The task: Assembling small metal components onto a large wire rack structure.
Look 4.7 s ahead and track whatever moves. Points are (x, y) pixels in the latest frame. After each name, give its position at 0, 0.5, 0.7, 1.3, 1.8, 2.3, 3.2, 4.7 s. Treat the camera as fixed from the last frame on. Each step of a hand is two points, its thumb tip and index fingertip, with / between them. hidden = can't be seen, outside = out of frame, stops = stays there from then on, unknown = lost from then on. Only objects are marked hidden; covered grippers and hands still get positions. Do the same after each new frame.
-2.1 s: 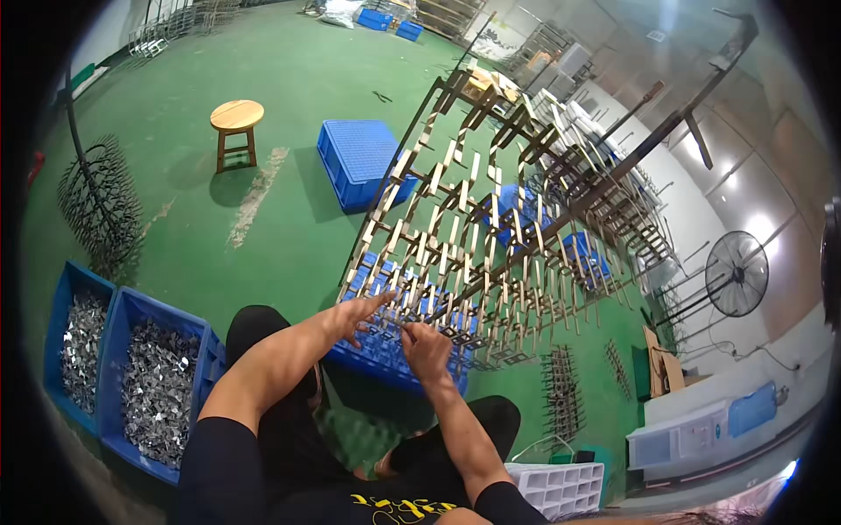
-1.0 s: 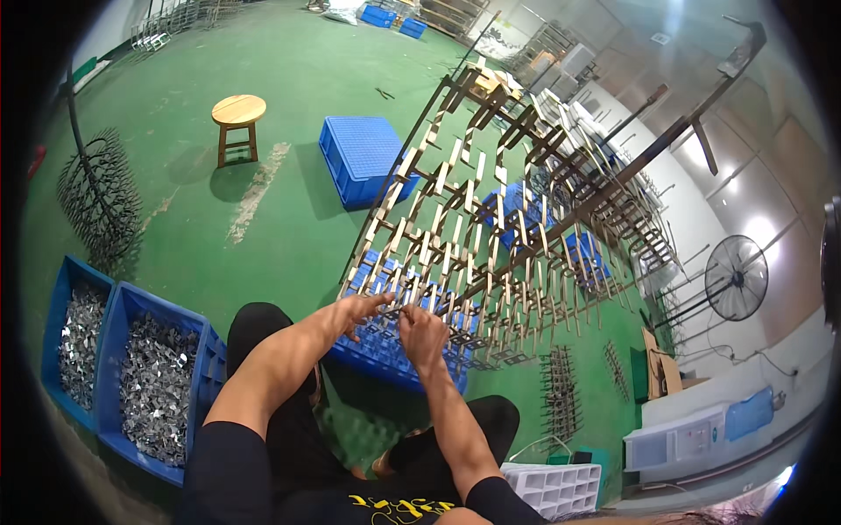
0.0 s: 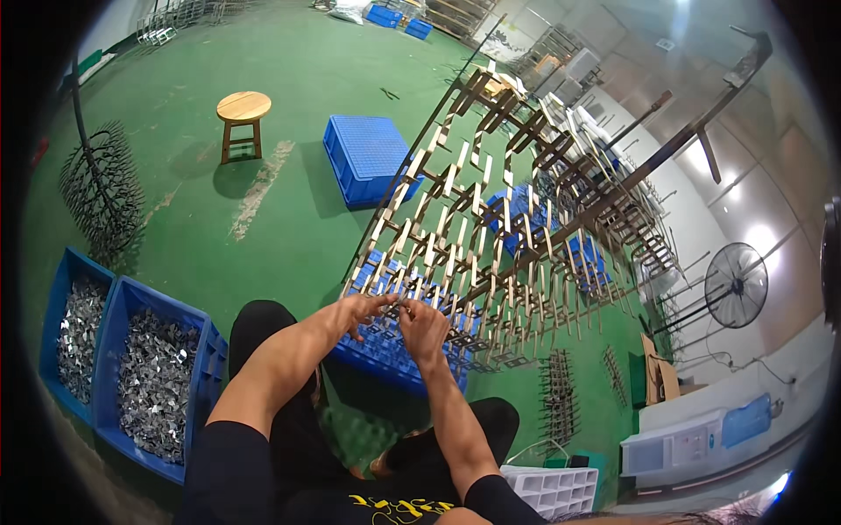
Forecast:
small slotted metal plate: hidden hidden hidden hidden (573, 494) (498, 381) (385, 387) (376, 307)
left hand: (402, 298)/(385, 308) (389, 294)/(377, 304) (379, 293)/(375, 306) (323, 311)/(328, 310) (382, 356)/(381, 355) (462, 395)/(466, 385) (362, 391)/(363, 396) (381, 283)/(365, 295)
right hand: (404, 307)/(405, 305) (396, 306)/(397, 303) (395, 311)/(398, 307) (576, 489)/(575, 490) (569, 493)/(567, 499) (501, 388)/(498, 387) (418, 379)/(413, 369) (386, 313)/(389, 314)

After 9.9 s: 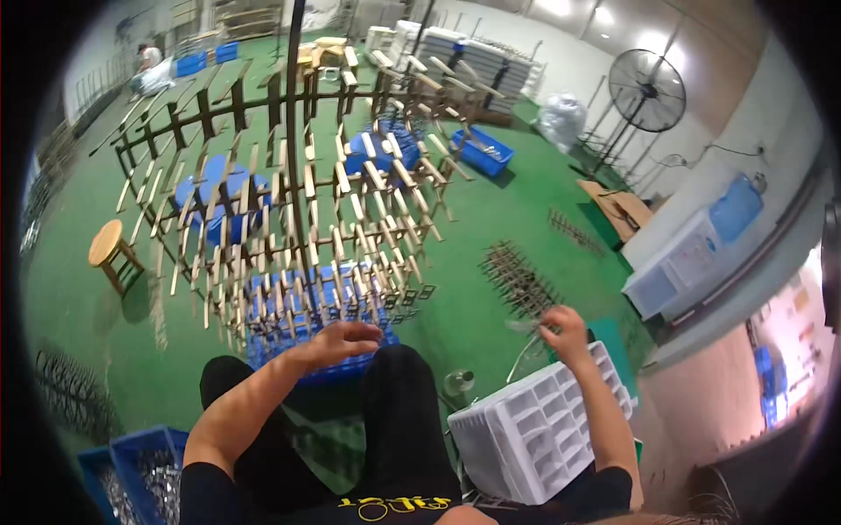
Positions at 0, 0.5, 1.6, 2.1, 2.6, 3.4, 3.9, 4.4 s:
small slotted metal plate: (523, 325) (461, 260) (446, 260) stops
left hand: (376, 350)/(380, 338) (436, 245)/(432, 273) (429, 241)/(422, 269) (432, 241)/(423, 264) (430, 242)/(424, 260) (404, 282)/(402, 292) (331, 316)/(336, 321) (296, 311)/(308, 315)
right hand: (542, 330)/(547, 325) (474, 254)/(475, 252) (454, 250)/(454, 251) (453, 244)/(450, 244) (450, 245)/(447, 245) (560, 347)/(562, 341) (600, 413)/(598, 409) (591, 416)/(593, 414)

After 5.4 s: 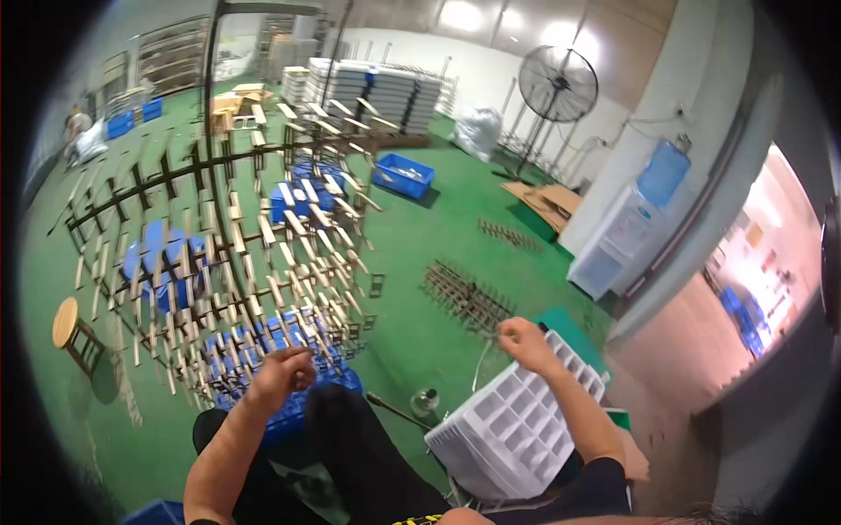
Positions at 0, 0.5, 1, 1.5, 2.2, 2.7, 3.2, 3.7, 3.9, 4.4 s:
small slotted metal plate: (489, 336) (372, 293) (357, 301) (354, 300) (355, 293) (353, 293) (352, 292) hidden hidden hidden
left hand: (306, 355)/(313, 355) (349, 293)/(352, 314) (348, 277)/(350, 315) (348, 278)/(350, 312) (347, 280)/(345, 306) (349, 279)/(350, 300) (342, 281)/(344, 306) (330, 332)/(327, 343) (303, 354)/(303, 361) (278, 360)/(281, 366)
right hand: (503, 338)/(505, 335) (384, 293)/(390, 286) (379, 294)/(385, 288) (367, 291)/(377, 285) (367, 285)/(367, 281) (365, 279)/(364, 277) (362, 283)/(363, 279) (555, 377)/(556, 374) (594, 412)/(595, 413) (586, 413)/(593, 414)

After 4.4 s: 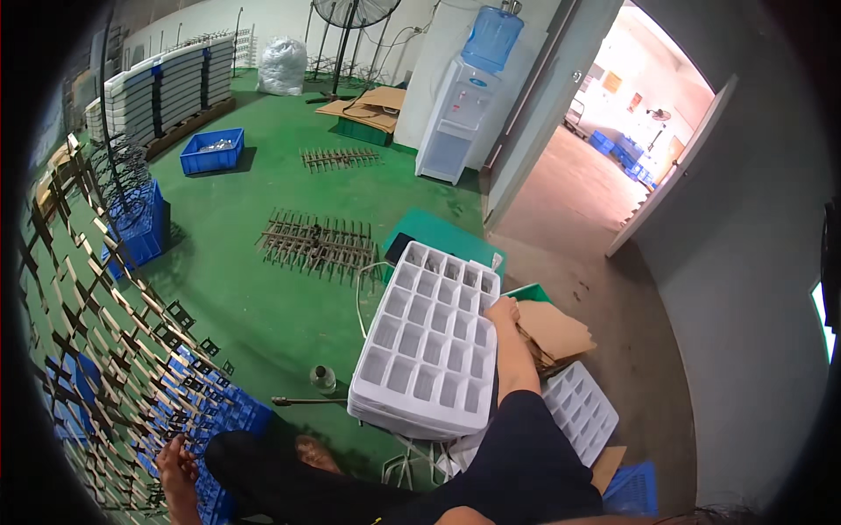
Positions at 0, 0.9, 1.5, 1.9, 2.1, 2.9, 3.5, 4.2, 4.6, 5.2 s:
small slotted metal plate: hidden (254, 355) (195, 443) (189, 385) (184, 354) (169, 357) (166, 357) (164, 353) (165, 348) hidden
left hand: (171, 438)/(179, 441) (179, 444)/(182, 436) (190, 443)/(197, 447) (176, 405)/(190, 416) (160, 372)/(179, 385) (151, 341)/(178, 367) (152, 343)/(172, 370) (152, 343)/(168, 358) (150, 346)/(167, 363) (183, 463)/(186, 457)
right hand: (491, 309)/(499, 306) (270, 354)/(270, 349) (191, 418)/(181, 414) (202, 374)/(194, 369) (191, 332)/(188, 329) (173, 341)/(176, 342) (167, 338)/(170, 342) (161, 336)/(159, 334) (167, 335)/(167, 332) (438, 269)/(437, 268)

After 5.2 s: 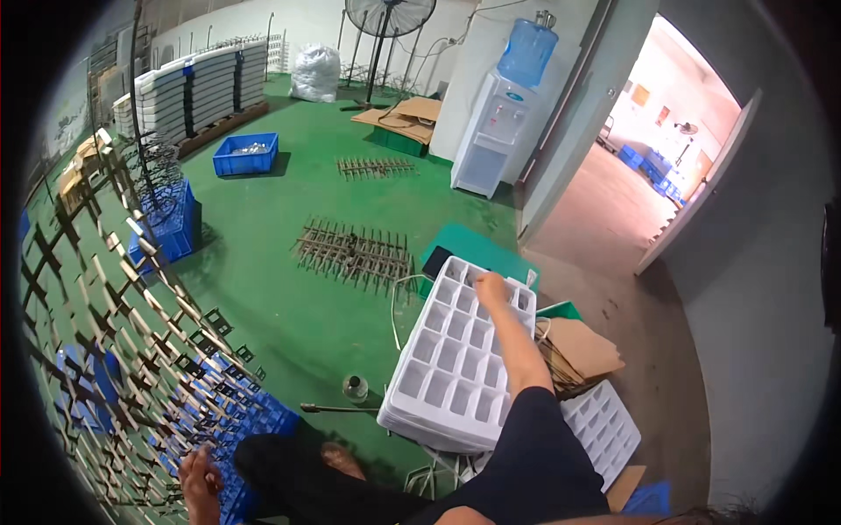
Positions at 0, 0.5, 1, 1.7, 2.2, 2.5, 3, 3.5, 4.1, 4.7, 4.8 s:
small slotted metal plate: hidden (470, 278) (404, 311) (214, 398) (196, 379) (193, 384) (188, 383) (183, 381) stops
left hand: (208, 464)/(211, 458) (201, 497)/(198, 489) (197, 470)/(201, 479) (169, 385)/(191, 399) (177, 367)/(203, 393) (173, 367)/(201, 391) (172, 364)/(198, 388) (176, 366)/(199, 372) (179, 364)/(198, 386) (173, 371)/(195, 386) (172, 372)/(195, 378)
right hand: (478, 283)/(477, 283) (473, 279)/(473, 281) (482, 263)/(483, 259) (227, 390)/(216, 381) (201, 369)/(193, 364) (198, 372)/(193, 369) (195, 374)/(195, 369) (190, 366)/(181, 360) stops

